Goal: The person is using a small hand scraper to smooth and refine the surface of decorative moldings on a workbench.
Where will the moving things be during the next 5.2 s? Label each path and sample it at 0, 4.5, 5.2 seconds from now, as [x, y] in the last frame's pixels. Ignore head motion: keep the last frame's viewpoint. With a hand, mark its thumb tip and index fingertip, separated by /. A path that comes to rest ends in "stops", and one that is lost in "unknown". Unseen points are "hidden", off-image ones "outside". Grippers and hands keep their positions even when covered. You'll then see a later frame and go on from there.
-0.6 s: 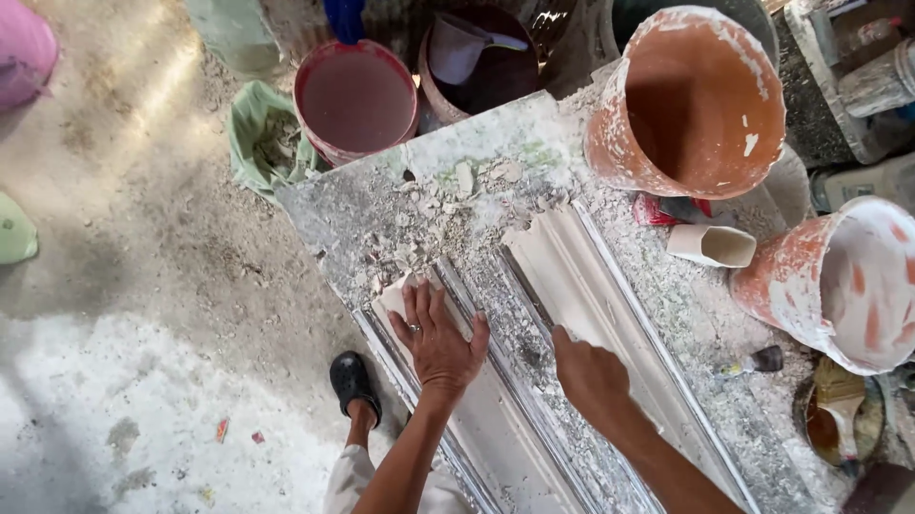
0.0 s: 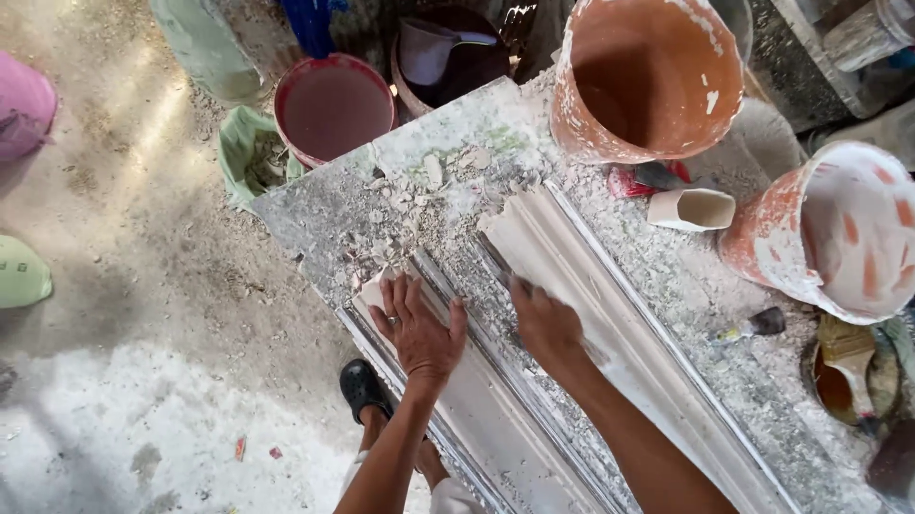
small metal hand scraper: [506, 277] outside outside
right hand: [528, 310]/[520, 281] outside outside

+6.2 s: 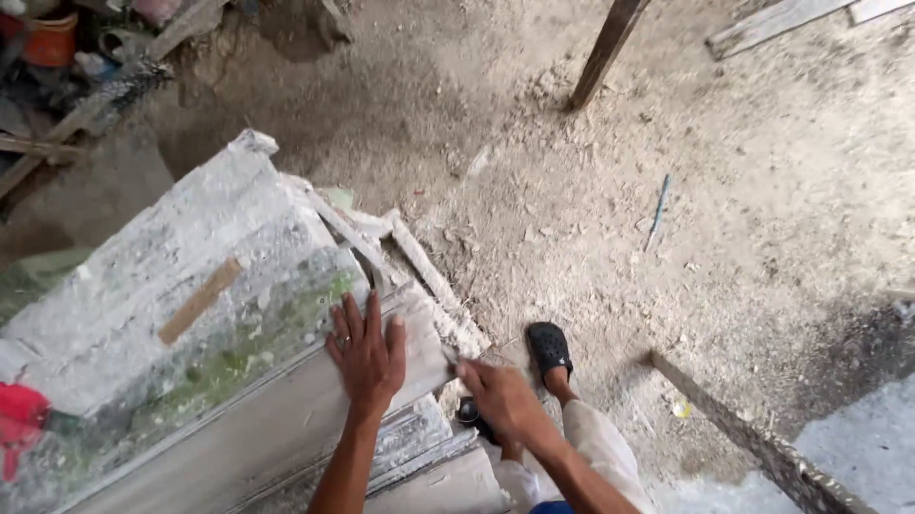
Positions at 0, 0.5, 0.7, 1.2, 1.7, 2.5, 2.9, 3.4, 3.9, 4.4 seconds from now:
small metal hand scraper: [455, 358] [442, 328] [452, 346] [442, 314] [441, 314] [459, 273] [443, 278] [386, 306] [412, 313] [564, 248]
left hand: [399, 320]/[375, 290] [403, 318]/[379, 291] [401, 317]/[377, 291] [397, 319]/[376, 291] [398, 314]/[378, 286] [206, 460]/[187, 461] [213, 459]/[191, 462] [216, 460]/[192, 471] [200, 469]/[185, 478] [204, 470]/[182, 481]
right hand: [459, 358]/[461, 377] [451, 337]/[455, 348] [457, 353]/[464, 354] [439, 316]/[454, 342] [441, 315]/[452, 337] [457, 293]/[463, 278] [440, 286]/[457, 281] [395, 322]/[395, 298] [413, 325]/[414, 303] [546, 263]/[559, 249]

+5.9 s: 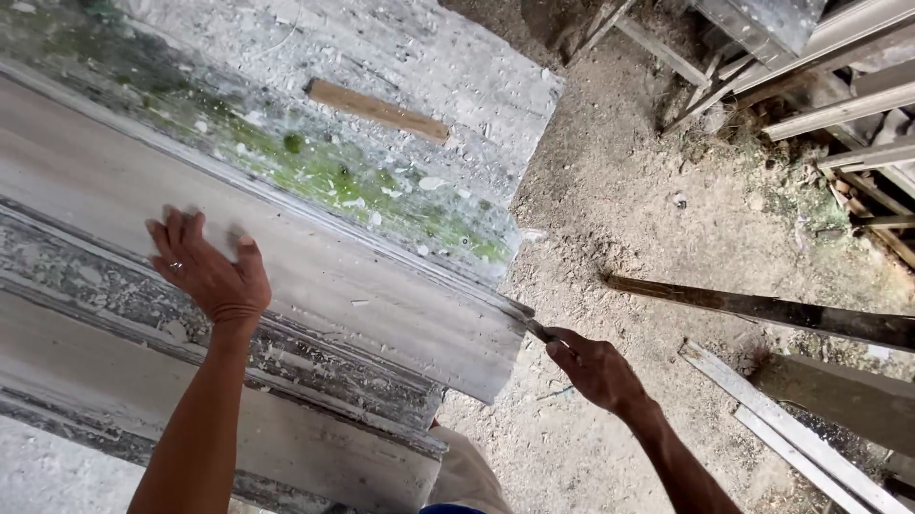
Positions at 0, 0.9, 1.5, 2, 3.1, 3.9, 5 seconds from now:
small metal hand scraper: [538, 330] [458, 277] [568, 344] [531, 335] [468, 291] [376, 264] [519, 302]
left hand: [236, 239]/[199, 217] [252, 242]/[201, 218] [242, 242]/[199, 216] [243, 241]/[200, 217] [255, 242]/[196, 217] [238, 244]/[189, 221] [239, 241]/[194, 217]
right hand: [550, 344]/[540, 327] [462, 293]/[452, 317] [557, 352]/[553, 346] [544, 352]/[539, 324] [494, 327]/[492, 305] [392, 284]/[392, 257] [532, 322]/[524, 323]

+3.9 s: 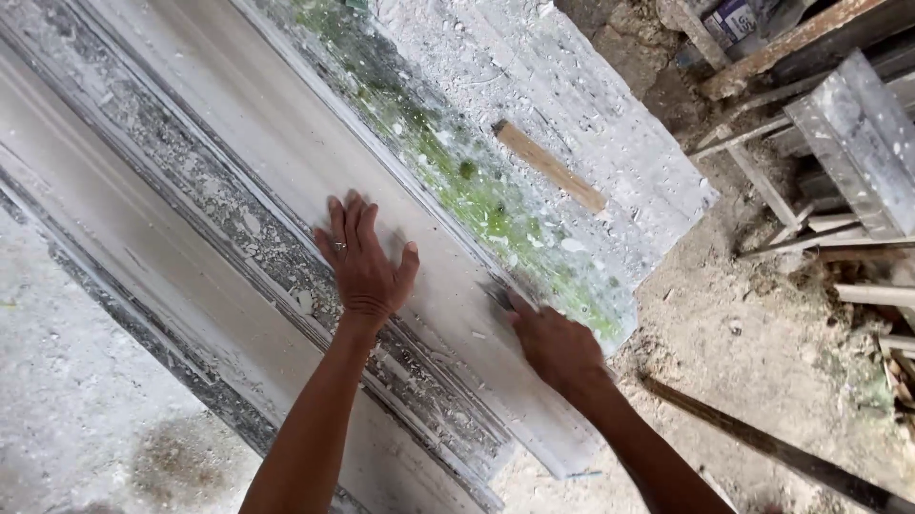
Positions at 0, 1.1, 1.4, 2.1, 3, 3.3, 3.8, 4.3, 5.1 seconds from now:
small metal hand scraper: [502, 294] [607, 377] [520, 275] [607, 367] [599, 355] [610, 369] [452, 211] [325, 94] [323, 105]
left hand: [409, 236]/[371, 198] [414, 233]/[376, 196] [411, 232]/[375, 195] [413, 236]/[380, 197] [413, 238]/[376, 193] [408, 233]/[371, 196] [409, 242]/[370, 197] [412, 251]/[376, 204] [257, 66]/[203, 21]
right hand: [515, 320]/[516, 293] [615, 402]/[605, 399] [545, 315]/[535, 323] [625, 387]/[613, 375] [640, 357]/[618, 349] [651, 390]/[616, 360] [489, 236]/[461, 209] [371, 110]/[355, 96] [352, 144]/[335, 130]

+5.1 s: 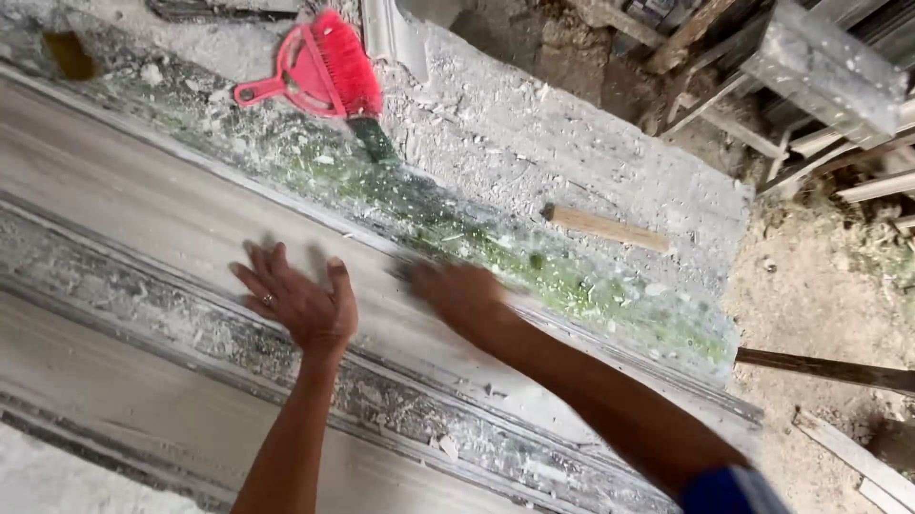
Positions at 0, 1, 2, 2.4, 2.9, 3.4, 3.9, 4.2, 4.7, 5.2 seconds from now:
small metal hand scraper: [407, 271] [504, 306] [229, 152] [531, 316] [367, 232] [383, 230] [636, 355] [364, 232] [396, 252] [53, 80]
left hand: [340, 263]/[281, 245] [214, 224]/[168, 216] [137, 175]/[78, 161] [103, 157]/[71, 156] [115, 168]/[73, 165] [112, 157]/[65, 162] [115, 157]/[72, 164] [117, 170]/[68, 165] [113, 165]/[60, 155] outside
right hand: [449, 296]/[424, 287] [535, 319]/[491, 294] [239, 174]/[265, 176] [517, 315]/[542, 325] [383, 255]/[385, 257] [397, 245]/[383, 226] [630, 367]/[651, 371] [375, 259]/[383, 270] [379, 250]/[407, 274] [66, 109]/[85, 112]

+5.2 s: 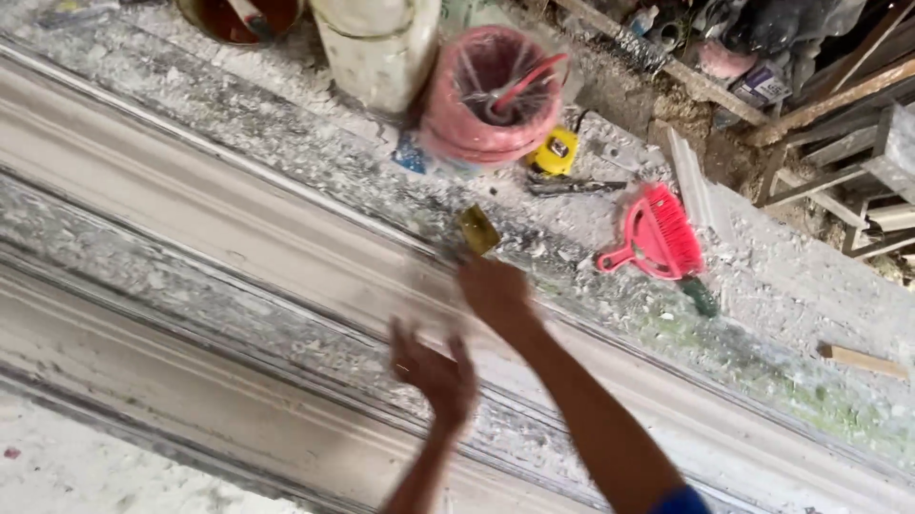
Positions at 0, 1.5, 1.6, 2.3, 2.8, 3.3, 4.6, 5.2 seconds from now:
small metal hand scraper: [453, 254] [458, 215] [495, 217] [621, 341] [348, 209] [614, 339] [352, 203] [215, 104]
flat amber plastic card: [478, 228] [478, 228] [478, 229] [581, 212] stops
left hand: [450, 339]/[407, 331] [318, 251]/[263, 239] [317, 250]/[262, 239] [309, 244]/[260, 239] [307, 247]/[259, 242] [302, 240]/[257, 236] [88, 141]/[14, 128] [84, 142]/[17, 129]
right hand: [473, 282]/[475, 279] [435, 233]/[456, 232] [498, 237]/[511, 239] [631, 361]/[637, 361] [372, 238]/[376, 232] [608, 345]/[622, 357] [329, 207]/[356, 213] [230, 128]/[241, 124]

